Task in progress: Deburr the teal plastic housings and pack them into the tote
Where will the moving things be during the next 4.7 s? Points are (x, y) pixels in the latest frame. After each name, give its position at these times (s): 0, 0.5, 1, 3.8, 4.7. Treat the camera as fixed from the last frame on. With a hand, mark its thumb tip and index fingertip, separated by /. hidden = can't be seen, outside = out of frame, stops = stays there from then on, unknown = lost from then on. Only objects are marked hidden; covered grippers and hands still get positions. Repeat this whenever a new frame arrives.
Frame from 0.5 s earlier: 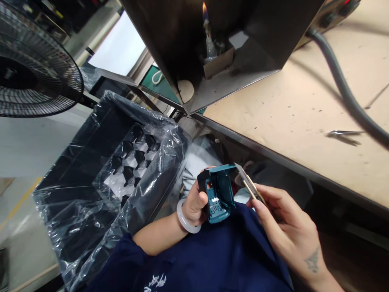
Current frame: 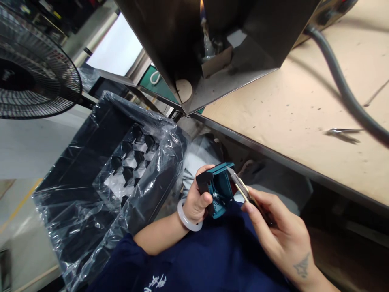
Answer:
teal and black plastic housing: (216, 188) (222, 186) (222, 178) (215, 182) (235, 194)
silver utility knife: (246, 193) (224, 214) (257, 196) (248, 209) (260, 187)
left hand: (210, 195)/(214, 168) (217, 195)/(220, 170) (214, 184)/(210, 161) (209, 198)/(208, 185) (230, 217)/(228, 174)
right hand: (247, 203)/(244, 192) (235, 223)/(226, 211) (256, 207)/(255, 198) (223, 215)/(235, 234) (241, 187)/(239, 184)

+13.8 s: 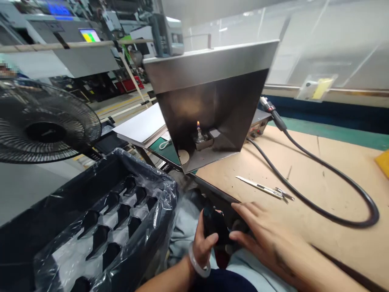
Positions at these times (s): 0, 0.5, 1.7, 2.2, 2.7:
teal and black plastic housing: (216, 226) (208, 191) (219, 133) (215, 129) (212, 122)
left hand: (220, 228)/(216, 208) (198, 215)/(202, 190) (203, 215)/(198, 204) (203, 215)/(198, 204) (207, 220)/(204, 206)
right hand: (230, 230)/(228, 218) (217, 193)/(210, 182) (209, 116)/(214, 120) (199, 110)/(202, 112) (201, 116)/(210, 115)

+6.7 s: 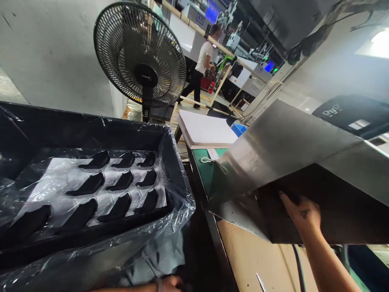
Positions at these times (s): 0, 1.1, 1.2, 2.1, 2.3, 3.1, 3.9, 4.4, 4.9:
teal and black plastic housing: (281, 204) outside outside outside outside outside outside outside outside
left hand: outside outside/(236, 263) outside/(245, 287) outside/(219, 291) outside/(222, 288) outside/(227, 276) outside outside outside
right hand: (280, 192)/(286, 198) outside outside outside outside outside outside outside outside

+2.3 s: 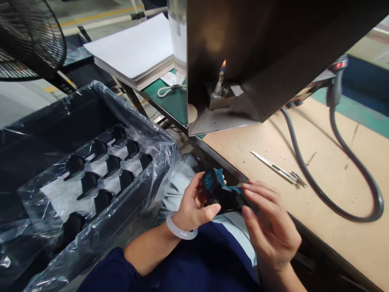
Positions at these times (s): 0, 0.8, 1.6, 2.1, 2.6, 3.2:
teal and black plastic housing: (226, 193) (212, 181) (212, 192) (214, 191) (219, 183) (232, 199)
small metal clippers: (298, 178) (303, 183) (249, 212) (261, 191) (271, 176) (271, 176)
left hand: (220, 207)/(213, 176) (220, 198)/(205, 168) (217, 206)/(211, 197) (217, 204)/(215, 196) (212, 197)/(225, 183) (227, 225)/(212, 165)
right hand: (243, 205)/(245, 191) (298, 186)/(302, 186) (251, 220)/(250, 214) (259, 195)/(259, 195) (257, 195)/(265, 183) (246, 214)/(239, 213)

